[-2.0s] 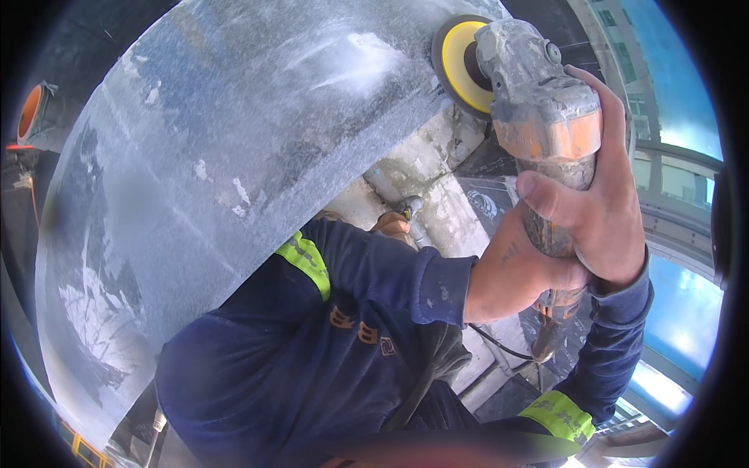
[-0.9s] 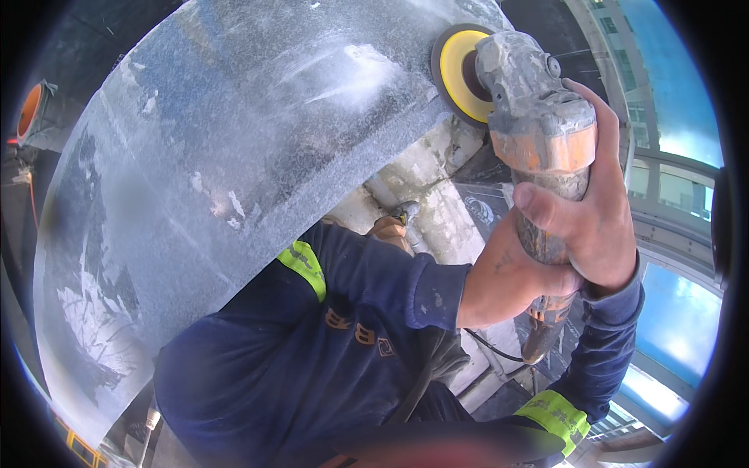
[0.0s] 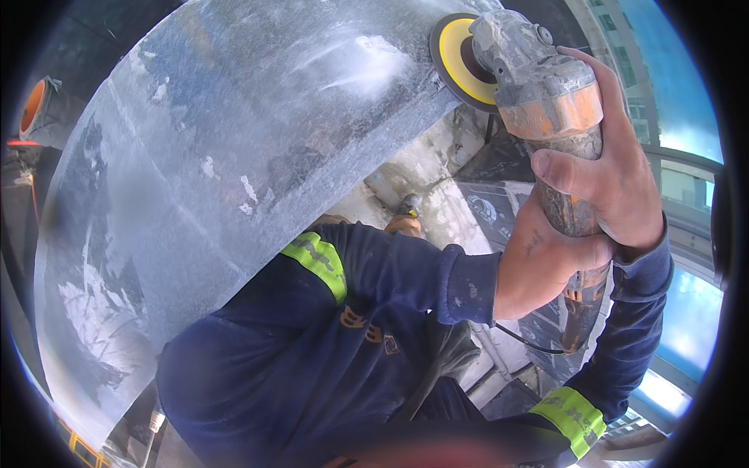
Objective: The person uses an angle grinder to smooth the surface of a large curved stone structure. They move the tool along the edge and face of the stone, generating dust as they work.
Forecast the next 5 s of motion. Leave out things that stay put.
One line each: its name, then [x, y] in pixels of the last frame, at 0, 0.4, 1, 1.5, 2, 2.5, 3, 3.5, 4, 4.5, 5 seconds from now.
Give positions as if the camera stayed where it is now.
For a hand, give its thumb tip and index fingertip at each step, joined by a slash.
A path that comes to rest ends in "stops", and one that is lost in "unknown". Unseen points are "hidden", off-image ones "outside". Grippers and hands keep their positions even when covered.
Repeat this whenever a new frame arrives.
orange and grey corded angle grinder: [559, 140] [565, 156] [565, 145] [565, 152] [559, 148] [559, 139] [551, 163] [559, 175] [564, 164] [565, 154] [596, 159]
left hand: [598, 259]/[589, 174] [596, 271]/[591, 187] [600, 254]/[595, 179] [593, 258]/[587, 181] [597, 263]/[589, 181] [597, 246]/[597, 189] [584, 263]/[587, 192] [583, 269]/[588, 199] [589, 256]/[594, 203] [591, 250]/[596, 191] [601, 236]/[602, 193]
right hand: [534, 164]/[557, 54] [541, 174]/[571, 76] [543, 155]/[570, 69] [547, 158]/[571, 79] [535, 163]/[566, 73] [539, 153]/[564, 65] [538, 175]/[562, 72] [546, 183]/[574, 90] [553, 172]/[577, 92] [552, 159]/[575, 75] [594, 147]/[612, 110]

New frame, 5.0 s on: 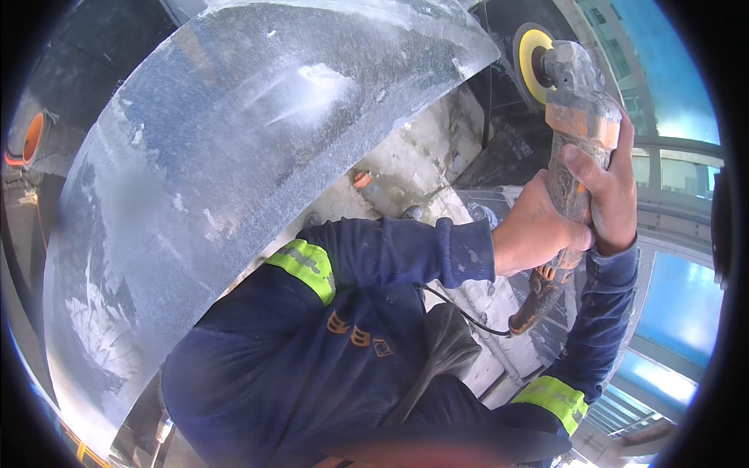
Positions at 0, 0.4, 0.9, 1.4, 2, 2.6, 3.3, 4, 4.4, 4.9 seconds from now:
orange and grey corded angle grinder: [577, 158] [585, 181] [589, 163] [587, 159] [552, 120] outside [312, 457] [583, 170] [605, 181] [621, 144]
left hand: [587, 240]/[588, 193] [572, 250]/[574, 187] [582, 216]/[573, 160] [584, 209]/[570, 152] [556, 185]/[532, 121] [327, 424]/[229, 428] [360, 432]/[271, 417] [580, 215]/[554, 147] [586, 220]/[586, 160] [346, 307]/[335, 309]
right hand: [570, 146]/[592, 103] [586, 185]/[621, 149] [592, 176]/[609, 123] [592, 174]/[605, 126] [590, 115]/[580, 81] [124, 243]/[95, 183] [426, 57]/outside [595, 195]/[615, 113] [644, 140]/[615, 105] [665, 147]/[647, 115]

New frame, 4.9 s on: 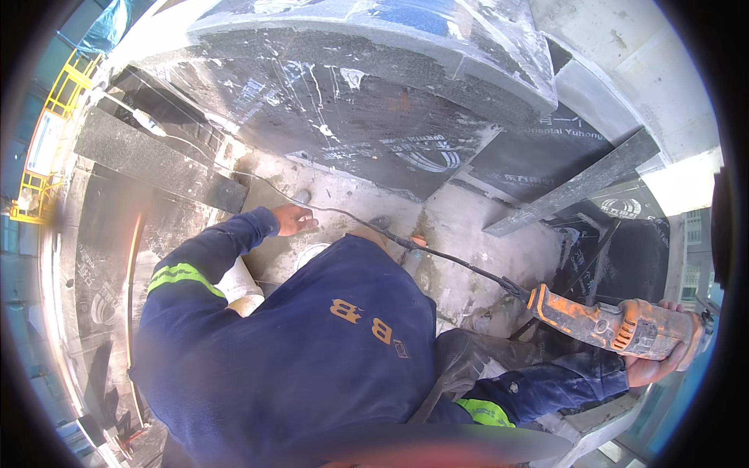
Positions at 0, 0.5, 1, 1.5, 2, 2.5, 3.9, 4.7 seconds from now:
orange and grey corded angle grinder: [638, 328] [636, 273] [608, 169] [601, 168] [598, 161] [596, 157] [594, 154] [594, 147]
left hand: [316, 220]/[308, 221] [527, 246]/[536, 211] [614, 211]/[624, 216] [601, 215]/[613, 216] [606, 207]/[617, 211] [603, 203]/[615, 203] stops
right hand: [683, 343]/[681, 308] [660, 247]/[674, 240] [594, 155]/[630, 145] [585, 159]/[625, 150] [583, 157]/[618, 141] [579, 153]/[617, 137] [577, 153]/[616, 131] [577, 154]/[610, 121]

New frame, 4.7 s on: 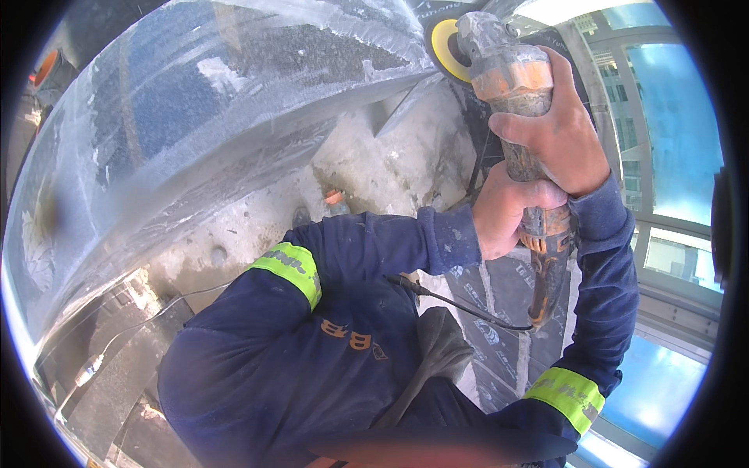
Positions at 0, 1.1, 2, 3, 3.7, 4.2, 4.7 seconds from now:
orange and grey corded angle grinder: [521, 109] [506, 134] [506, 134] [496, 146] [491, 141] [473, 150] [488, 157]
left hand: [555, 204]/[567, 176] [547, 227]/[554, 170] [551, 229]/[558, 181] [540, 255]/[551, 194] [533, 266]/[545, 192] [522, 291]/[527, 195] [526, 284]/[538, 199]
right hand: [500, 127]/[530, 54] [490, 146]/[521, 62] [492, 156]/[505, 83] [477, 165]/[511, 64] [467, 161]/[505, 59] [451, 176]/[481, 52] [464, 177]/[505, 69]

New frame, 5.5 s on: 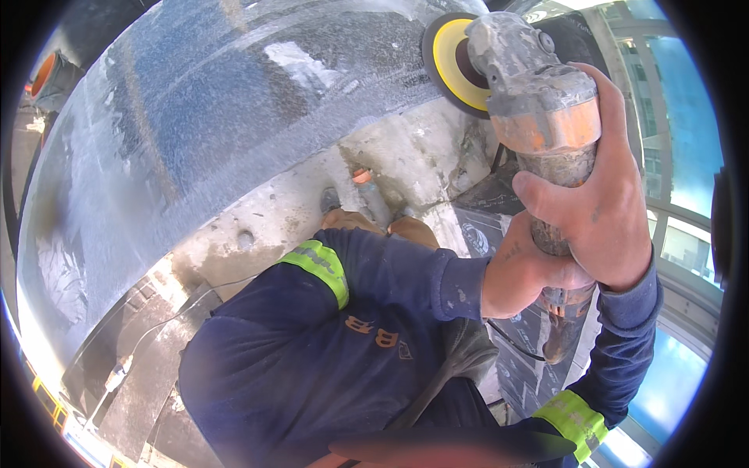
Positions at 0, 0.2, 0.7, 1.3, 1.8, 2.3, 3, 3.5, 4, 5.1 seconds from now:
orange and grey corded angle grinder: [552, 156] [573, 149] [567, 141] [592, 152] [581, 126] [581, 132] [579, 124] [579, 116] [581, 120] [581, 129]
left hand: [577, 286]/[593, 205] [590, 262]/[604, 204] [587, 259]/[599, 198] [601, 251]/[611, 221] [597, 202]/[598, 184] [590, 203]/[591, 183] [597, 199]/[597, 182] [605, 192]/[608, 174] [606, 200]/[609, 180] [602, 218]/[607, 192]
right hand: [535, 180]/[569, 71] [556, 159]/[593, 82] [550, 154]/[589, 75] [581, 151]/[613, 102] [569, 122]/[594, 66] [570, 126]/[591, 74] [567, 123]/[585, 69] [565, 109]/[586, 57] [566, 114]/[587, 59] [567, 133]/[593, 71]

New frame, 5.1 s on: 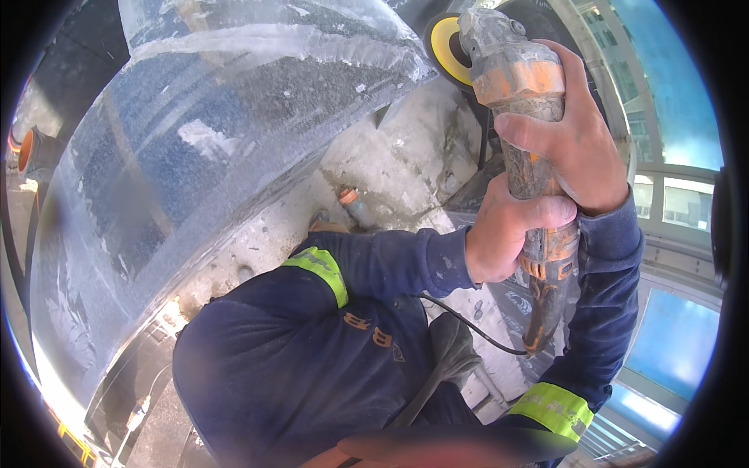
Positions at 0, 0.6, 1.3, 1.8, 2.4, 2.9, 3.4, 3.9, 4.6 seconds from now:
orange and grey corded angle grinder: [527, 117] [529, 125] [541, 113] [526, 122] [531, 122] [524, 122] [522, 134] [517, 111] [508, 109]
left hand: [566, 214]/[573, 180] [567, 215]/[573, 184] [575, 205]/[580, 177] [563, 218]/[570, 188] [563, 222]/[572, 186] [564, 215]/[570, 181] [560, 227]/[566, 176] [562, 218]/[569, 183] [554, 202]/[562, 170]
right hand: [508, 126]/[532, 46] [511, 135]/[533, 54] [526, 114]/[548, 46] [502, 136]/[523, 48] [508, 137]/[532, 58] [504, 131]/[524, 48] [503, 139]/[523, 55] [493, 137]/[516, 47] [482, 116]/[509, 29]

